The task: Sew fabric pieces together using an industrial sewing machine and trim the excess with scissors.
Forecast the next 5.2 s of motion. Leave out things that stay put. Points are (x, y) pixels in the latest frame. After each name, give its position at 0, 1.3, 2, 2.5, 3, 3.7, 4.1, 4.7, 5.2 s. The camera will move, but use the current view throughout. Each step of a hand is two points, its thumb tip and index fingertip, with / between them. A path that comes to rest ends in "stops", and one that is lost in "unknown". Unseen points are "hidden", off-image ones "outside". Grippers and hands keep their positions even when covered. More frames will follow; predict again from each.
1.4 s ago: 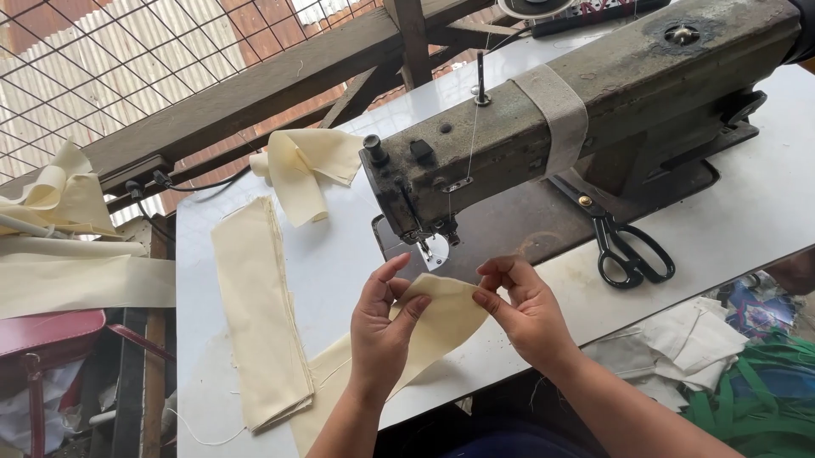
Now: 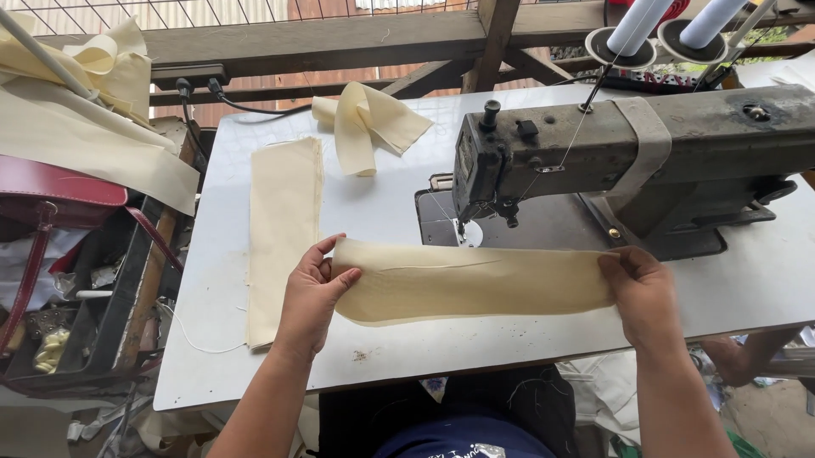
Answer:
folded cream fabric strip: (471, 282) (462, 287) (386, 275) (358, 281) (353, 282) stops
left hand: (357, 270)/(343, 236) (341, 267)/(327, 232) (358, 242)/(356, 208) (466, 297)/(460, 258) (458, 305)/(457, 265) (456, 290)/(452, 252) stops
right hand: (605, 260)/(602, 260) (575, 256)/(573, 261) (541, 259)/(533, 246) (477, 276)/(474, 251) (471, 281)/(468, 257) (470, 279)/(469, 255) (474, 282)/(473, 256) (476, 312)/(475, 282) (477, 317)/(476, 284)

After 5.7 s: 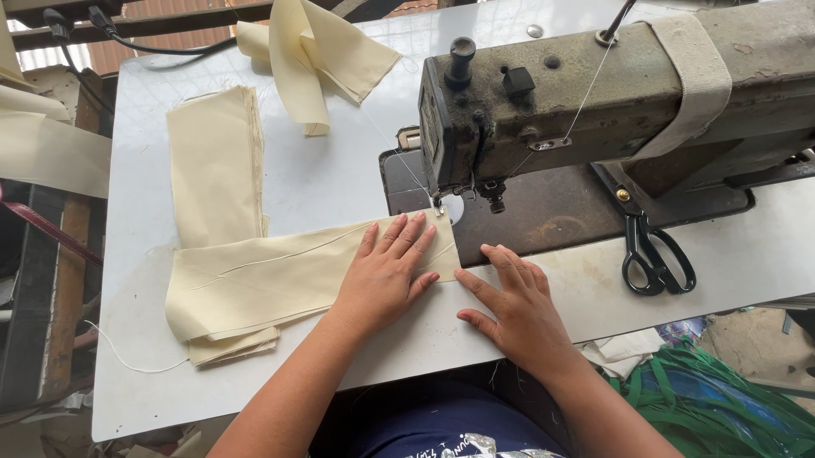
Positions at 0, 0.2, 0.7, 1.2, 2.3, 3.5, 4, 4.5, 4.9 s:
folded cream fabric strip: (308, 271) (308, 270) (307, 270) (306, 272) (306, 268) (298, 237) (294, 203) (304, 196) (300, 197)
left hand: (437, 277)/(433, 231) (437, 276)/(431, 231) (434, 278)/(432, 227) (433, 280)/(434, 229) (432, 275)/(430, 222) (421, 234)/(425, 192) (414, 188)/(412, 150) (427, 190)/(430, 155) (426, 190)/(425, 153)
right hand: (460, 312)/(458, 274) (459, 313)/(457, 274) (462, 312)/(459, 275) (462, 310)/(459, 275) (458, 306)/(459, 273) (455, 282)/(454, 236) (518, 291)/(521, 248) (620, 275)/(635, 240) (582, 288)/(588, 262)

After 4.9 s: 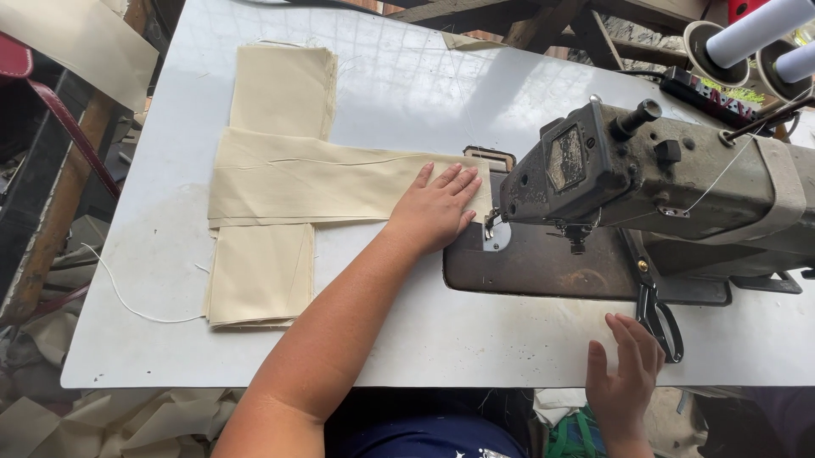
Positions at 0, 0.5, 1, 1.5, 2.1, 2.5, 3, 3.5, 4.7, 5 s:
black tailor scissors: (647, 290) (647, 290) (647, 290) (651, 292) (581, 178) (552, 121) (553, 120) (543, 114) (494, 346) (479, 419)
folded cream fabric strip: (346, 182) (359, 187) (360, 188) (390, 184) stops
long sewn cream fabric strip: (471, 43) (471, 43) (471, 43) (471, 43) outside outside outside outside outside outside
left hand: (473, 213)/(479, 179) (254, 179)/(225, 135) (229, 168)/(202, 127) (436, 56)/(438, 38) (463, 30)/(463, 32) (462, 22)/(465, 13) (461, 24)/(466, 13) (459, 26)/(463, 17) outside outside
right hand: (597, 341)/(607, 320) (404, 287)/(394, 278) (344, 283)/(329, 265) (655, 323)/(665, 307) (586, 234)/(601, 202) (575, 151)/(579, 136) (564, 161)/(583, 133) (560, 147)/(561, 132) (575, 391)/(561, 371) (512, 445)/(498, 426)

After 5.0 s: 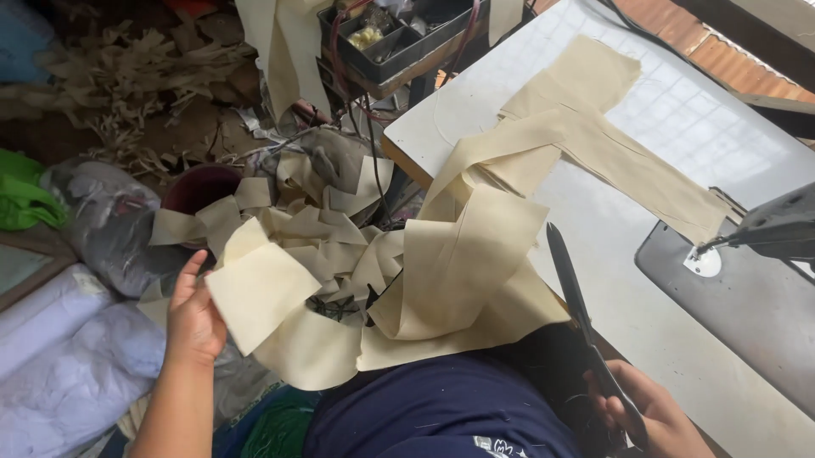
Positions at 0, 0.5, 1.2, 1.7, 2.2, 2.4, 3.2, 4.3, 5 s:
black tailor scissors: (590, 350) (496, 337) (506, 363) (528, 353) (507, 331) (501, 330) (450, 201) (606, 59) (556, 229)
long sewn cream fabric strip: (407, 299) (423, 289) (434, 269) (427, 266) (437, 293) (442, 296) (392, 269) (506, 198) (432, 271)
left hand: (219, 280)/(201, 254) (370, 312)/(373, 314) (417, 327)/(438, 296) (426, 318)/(445, 285) (429, 314)/(448, 280) (438, 326)/(453, 306) (330, 249)/(354, 212) (447, 201)/(458, 204) (459, 239)/(456, 239)
right hand: (603, 395)/(586, 390) (522, 373)/(514, 375) (545, 445)/(544, 392) (579, 422)/(569, 373) (554, 377)/(544, 385) (540, 373)/(527, 374) (440, 235)/(450, 210) (577, 129)/(601, 109) unknown

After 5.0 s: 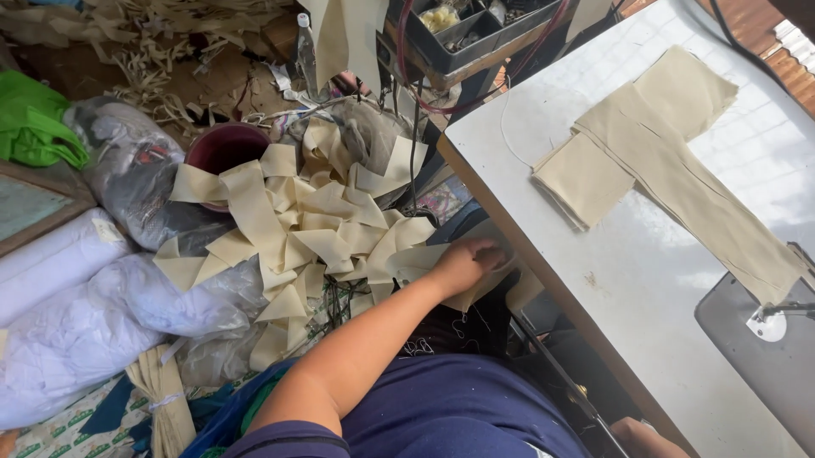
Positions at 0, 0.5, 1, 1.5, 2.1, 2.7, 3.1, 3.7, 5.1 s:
black tailor scissors: (623, 289) (572, 372) (541, 379) (436, 276) (619, 453) outside outside hidden hidden
folded cream fabric strip: (690, 193) (690, 193) (690, 193) (690, 193) (690, 193) (686, 196) (692, 190) (715, 205) (759, 221)
long sewn cream fabric strip: (465, 282) (454, 277) (468, 298) (409, 232) (378, 222) hidden hidden hidden hidden
left hand: (503, 257)/(497, 254) (461, 270)/(463, 260) (472, 289)/(492, 253) (360, 216)/(343, 137) (387, 66)/outside (597, 106)/(593, 76) (606, 105)/(615, 65) (649, 147)/(677, 116) (496, 150)/(507, 135)

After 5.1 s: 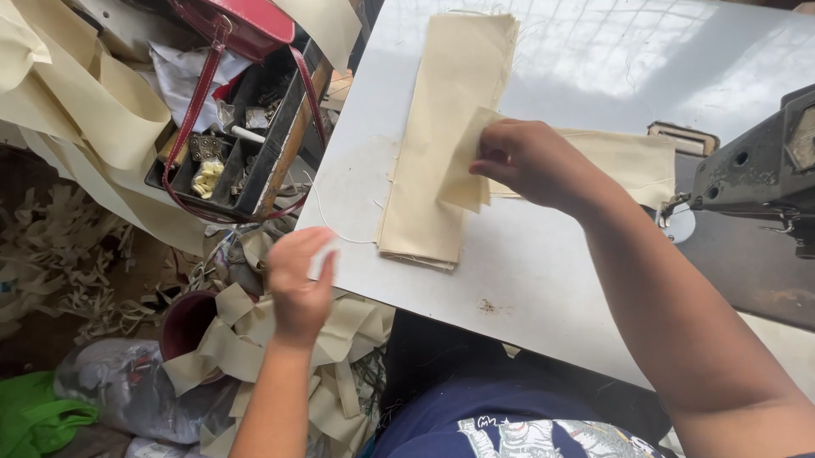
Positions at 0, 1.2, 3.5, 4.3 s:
folded cream fabric strip: (592, 159) (593, 145) (553, 152) (606, 159)
single cream fabric strip: hidden hidden (276, 24) (583, 277)
left hand: (335, 250)/(332, 236) (494, 161)/(478, 113) outside (705, 330)/(772, 274)
right hand: (480, 166)/(484, 168) (472, 141)/(476, 146) (652, 269)/(643, 269) (676, 325)/(662, 312)

